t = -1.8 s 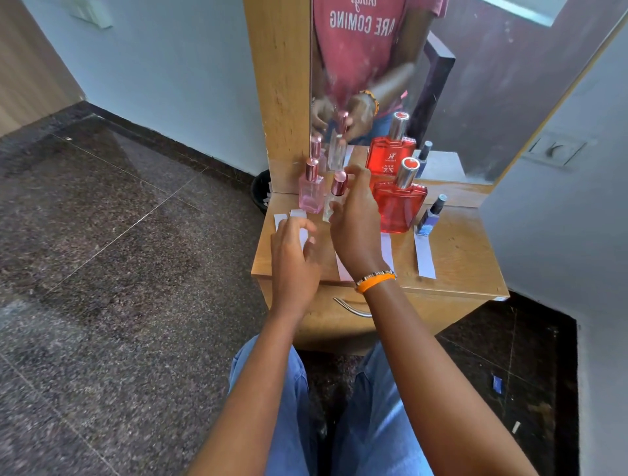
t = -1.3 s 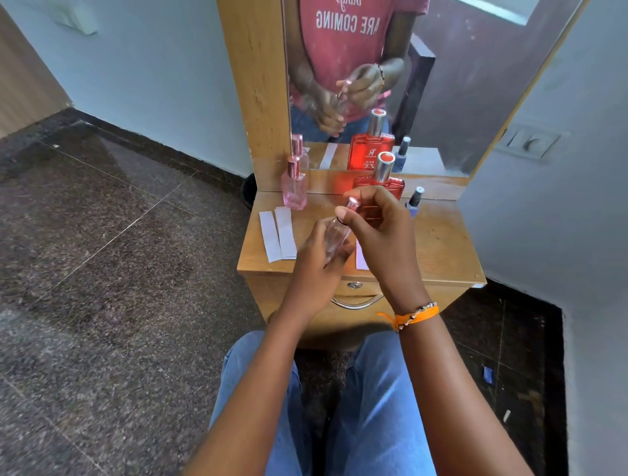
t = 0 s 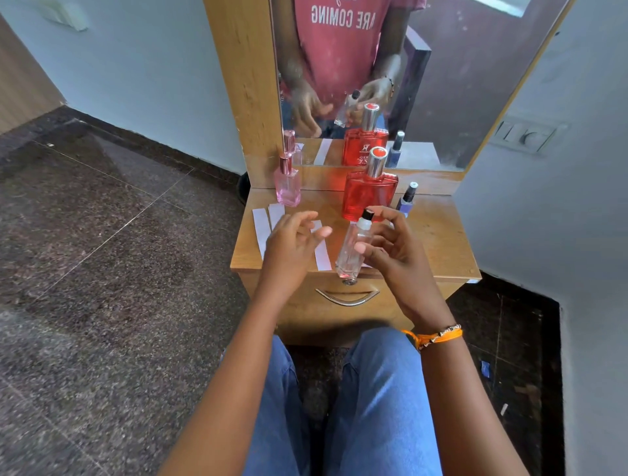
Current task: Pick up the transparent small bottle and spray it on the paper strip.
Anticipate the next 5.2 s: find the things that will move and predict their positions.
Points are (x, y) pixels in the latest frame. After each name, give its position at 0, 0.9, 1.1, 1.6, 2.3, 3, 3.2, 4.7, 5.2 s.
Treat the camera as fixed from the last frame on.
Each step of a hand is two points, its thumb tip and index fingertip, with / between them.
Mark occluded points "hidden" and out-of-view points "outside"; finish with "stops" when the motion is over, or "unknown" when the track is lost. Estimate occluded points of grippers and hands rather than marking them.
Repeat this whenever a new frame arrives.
small transparent perfume bottle: (352, 250) (372, 257) (371, 247) (361, 249) (362, 248) (365, 255) (364, 255) (345, 255) (342, 257)
rose metallic bottle cap: hidden hidden hidden hidden hidden hidden hidden (376, 248) (359, 226)
white paper strip: (321, 247) (333, 252) (324, 260) (336, 266) (334, 267) (323, 245) (326, 233) stops
left hand: (329, 229)/(317, 211) (335, 235)/(321, 225) (335, 238)/(329, 233) (337, 236)/(330, 221) (338, 236)/(330, 223) (323, 228)/(321, 219) (327, 244)/(323, 229) (341, 268)/(345, 236) (339, 266)/(345, 236)
right hand: (356, 246)/(365, 213) (380, 238)/(367, 211) (356, 250)/(364, 212) (349, 254)/(345, 213) (347, 249)/(351, 210) (353, 265)/(351, 226) (351, 263)/(353, 225) (382, 256)/(374, 239) (363, 230)/(355, 207)

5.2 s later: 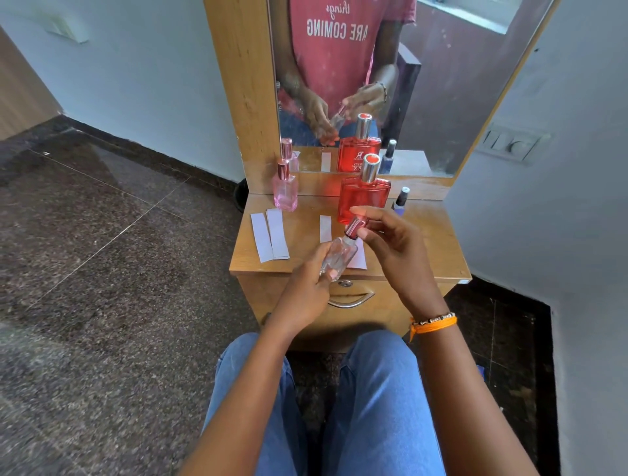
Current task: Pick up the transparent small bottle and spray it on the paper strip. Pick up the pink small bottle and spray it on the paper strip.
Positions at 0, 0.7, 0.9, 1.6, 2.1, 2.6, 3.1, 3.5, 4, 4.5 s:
small transparent perfume bottle: (339, 257) (330, 250) (326, 236) (324, 206) stops
small pink perfume bottle: (285, 192) (285, 192) (285, 192) (285, 192) (285, 192) (285, 192) (285, 192) (286, 188) (281, 188) (316, 251)
rose metallic bottle cap: (354, 228) (349, 226) (341, 214) hidden hidden (328, 182) stops
rose metallic bottle cap: (284, 169) (284, 169) (284, 169) (284, 169) (284, 169) (284, 169) (284, 169) (284, 165) (281, 168) (328, 218)
white paper strip: (261, 237) (261, 237) (261, 237) (261, 237) (261, 237) (261, 237) (262, 237) (271, 225) (267, 229) (308, 216)
left hand: (335, 267)/(341, 238) (328, 255)/(337, 232) (326, 244)/(332, 218) (310, 252)/(324, 240) (303, 250)/(319, 240) (271, 252)/(252, 235) (270, 252)/(240, 232) (269, 226)/(255, 209) (264, 226)/(253, 217) (305, 228)/(317, 227)
right hand: (358, 232)/(350, 210) (340, 238)/(322, 206) (331, 223)/(313, 198) (339, 171)/(316, 153) (325, 183)/(312, 149) (276, 231)/(269, 206) (262, 227)/(248, 207) (277, 199)/(281, 173) (288, 181)/(292, 162) (321, 245)/(329, 213)

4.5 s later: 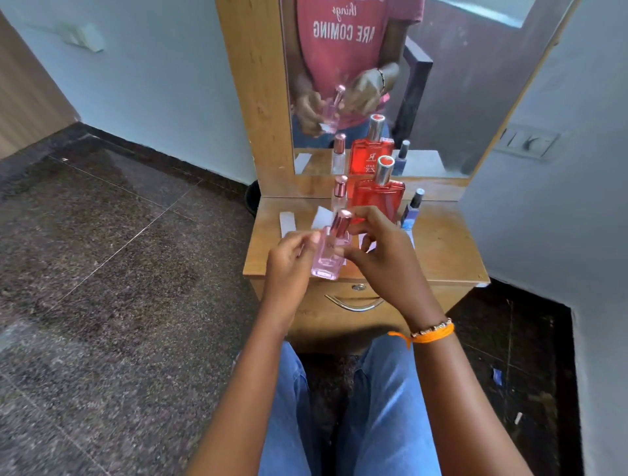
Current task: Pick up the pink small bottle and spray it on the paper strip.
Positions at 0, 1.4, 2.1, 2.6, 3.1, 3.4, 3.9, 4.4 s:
small pink perfume bottle: (330, 254) (377, 272) (392, 279) (391, 267) (389, 261) (389, 260) (452, 256) (459, 251)
rose metallic bottle cap: (341, 222) hidden (439, 251) stops
white paper strip: (322, 220) (380, 241) (367, 272) (365, 274) (366, 275) (366, 276) (382, 273) (428, 258)
left hand: (319, 233)/(331, 231) (381, 263)/(384, 252) (364, 262)/(373, 243) (366, 262)/(365, 234) (367, 265)/(358, 233) (366, 264)/(357, 233) (380, 262)/(385, 255) (415, 260)/(418, 236)
right hand: (335, 249)/(343, 217) (416, 247)/(425, 227) (410, 254)/(400, 236) (378, 276)/(379, 235) (376, 266)/(376, 232) (376, 266)/(376, 231) (433, 253)/(460, 230) (438, 250)/(462, 229)

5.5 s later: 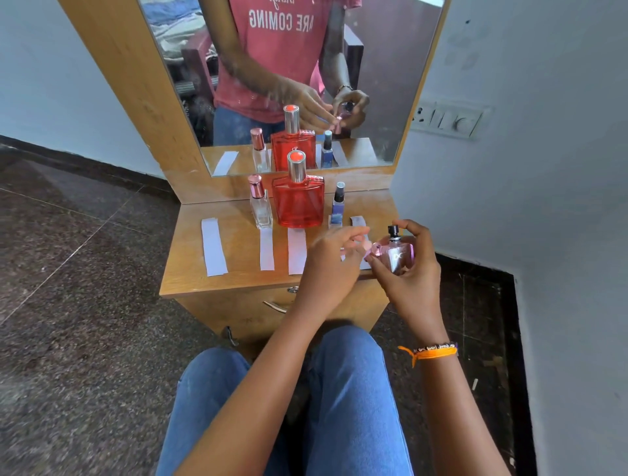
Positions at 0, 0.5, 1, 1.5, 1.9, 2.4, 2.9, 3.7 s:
small pink perfume bottle: (394, 256) (363, 270) (332, 293) (347, 285) (348, 285) (348, 283) (365, 248) (361, 206)
rose metallic bottle cap: (373, 248) (340, 265) (323, 268) (343, 259) (356, 244) (359, 251) (376, 219) (367, 181)
left hand: (361, 241)/(367, 225) (346, 269)/(350, 253) (328, 259)/(329, 251) (317, 253)/(333, 260) (351, 290)/(348, 267) (349, 289)/(346, 261) (353, 267)/(348, 237) (315, 262)/(324, 250)
right hand: (367, 255)/(394, 224) (336, 275)/(360, 237) (302, 300)/(323, 241) (315, 279)/(342, 245) (363, 251)/(358, 231) (356, 256)/(360, 227) (367, 250)/(368, 225) (364, 205)/(370, 177)

